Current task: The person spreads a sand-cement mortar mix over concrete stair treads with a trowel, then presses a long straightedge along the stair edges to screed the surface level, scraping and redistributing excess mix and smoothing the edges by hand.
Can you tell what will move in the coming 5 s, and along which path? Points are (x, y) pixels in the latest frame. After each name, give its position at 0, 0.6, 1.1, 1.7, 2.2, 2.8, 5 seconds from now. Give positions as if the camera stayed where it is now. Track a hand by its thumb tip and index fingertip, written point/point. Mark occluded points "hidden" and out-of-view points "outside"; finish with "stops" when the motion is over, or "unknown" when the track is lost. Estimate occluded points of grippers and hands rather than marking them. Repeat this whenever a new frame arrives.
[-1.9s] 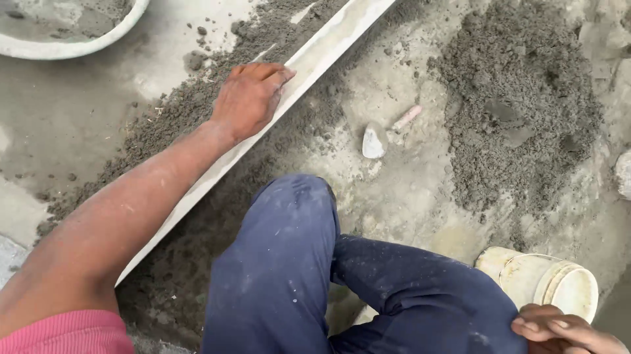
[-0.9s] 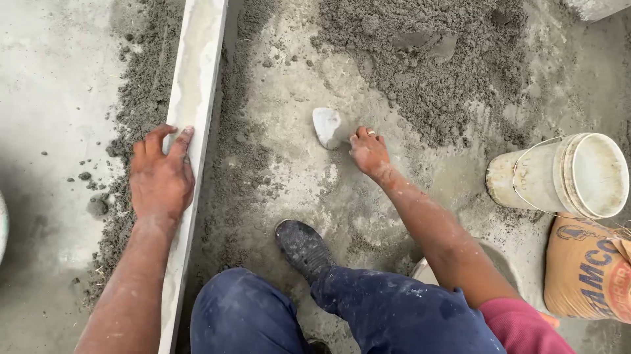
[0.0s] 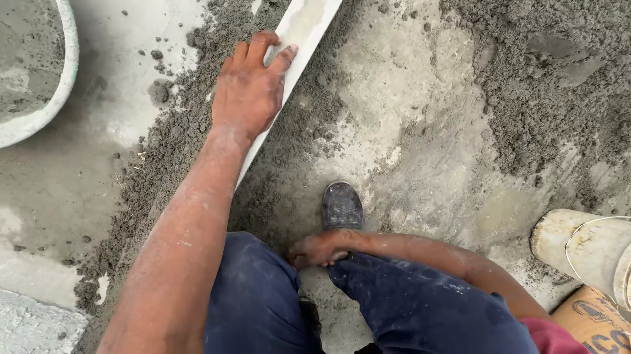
steel trowel with pale pink handle: (376, 139) (332, 152) (314, 194) (382, 85) (342, 171) (396, 179) hidden
left hand: (273, 69)/(293, 48) (279, 63)/(290, 41) (281, 68)/(292, 45) (281, 76)/(287, 53) (287, 71)/(291, 51) (273, 67)/(276, 56) unknown
right hand: (293, 261)/(292, 257) (348, 149)/(344, 150) (326, 193)/(324, 193) (385, 93)/(379, 96) (354, 174)/(350, 174) (403, 191)/(398, 190) (219, 328)/(225, 321)

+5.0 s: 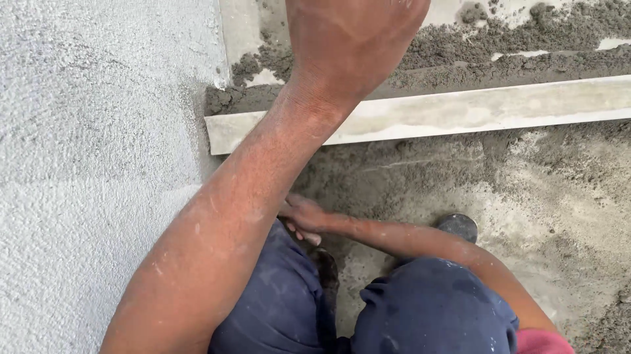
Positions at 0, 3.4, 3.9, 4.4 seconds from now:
steel trowel with pale pink handle: hidden (557, 253) (536, 190) (570, 197)
right hand: (278, 207)/(279, 207) (556, 263)/(545, 265) (530, 212)/(528, 202) (560, 217)/(581, 206)

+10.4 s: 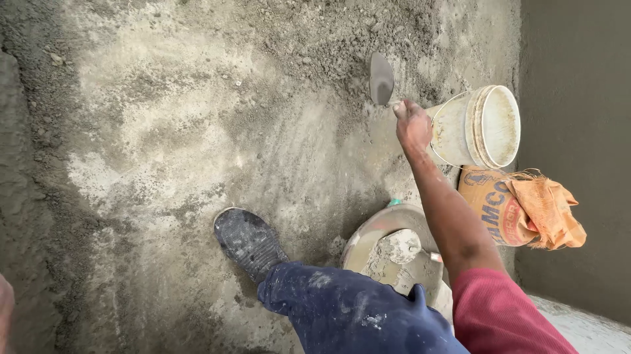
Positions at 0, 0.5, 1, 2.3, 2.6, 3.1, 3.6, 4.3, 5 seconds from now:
steel trowel with pale pink handle: (386, 96) (340, 111) (359, 3) (277, 30) (316, 140) (260, 92) (278, 120) (138, 170) (237, 126)
right hand: (395, 110)/(402, 105) (336, 132)/(339, 134) (350, 41)/(356, 37) (284, 60)/(287, 76) (318, 153)/(322, 156) (262, 106)/(268, 118) (284, 132)/(277, 137) (145, 209)/(145, 200) (233, 138)/(230, 147)

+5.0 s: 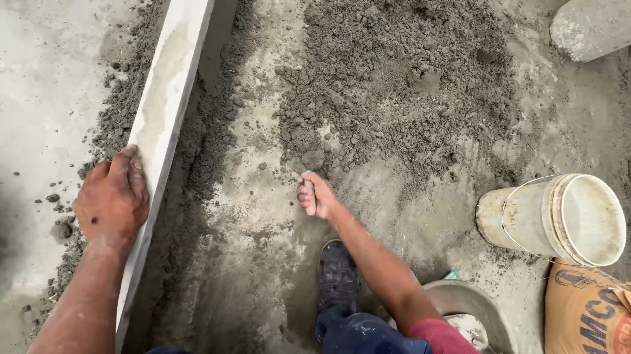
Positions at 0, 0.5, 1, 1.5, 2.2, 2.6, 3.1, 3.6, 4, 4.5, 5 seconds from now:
steel trowel with pale pink handle: (310, 170) (325, 146) (307, 170) (288, 192) (348, 117) (339, 150) (326, 186) (292, 199) (361, 145) (364, 153) (361, 191)
right hand: (304, 179)/(301, 185) (327, 157)/(317, 157) (274, 180)/(280, 177) (298, 214)/(294, 206) (337, 126)/(340, 128) (343, 158)/(333, 157) (292, 197)/(304, 189) (291, 228)/(292, 220) (364, 150)/(355, 153) (364, 158)/(357, 158) (325, 204)/(341, 184)

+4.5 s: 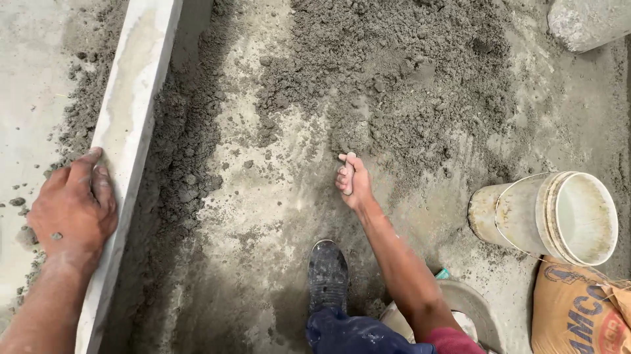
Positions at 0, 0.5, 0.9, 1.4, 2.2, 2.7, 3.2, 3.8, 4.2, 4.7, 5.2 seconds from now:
steel trowel with pale pink handle: (350, 149) (344, 196) (243, 180) (316, 144) (211, 227) (169, 205) (130, 234) (163, 173) (166, 185) (174, 129) (193, 133)
left hand: (101, 168)/(95, 156) (93, 173)/(88, 158) (94, 176)/(92, 156) (92, 176)/(88, 158) (82, 167)/(77, 150) (79, 167)/(73, 148) (85, 157)/(84, 143) (92, 158)/(89, 145) (90, 156)/(87, 141) (96, 159)/(96, 145) (94, 161)/(93, 147)
right hand: (350, 155)/(343, 155) (305, 211)/(323, 188) (242, 243)/(239, 223) (328, 171)/(332, 167) (211, 249)/(213, 248) (177, 237)/(192, 220) (151, 273)/(166, 245) (183, 211)/(196, 185) (185, 225)/(190, 207) (195, 170)/(201, 147) (204, 171)/(207, 158)

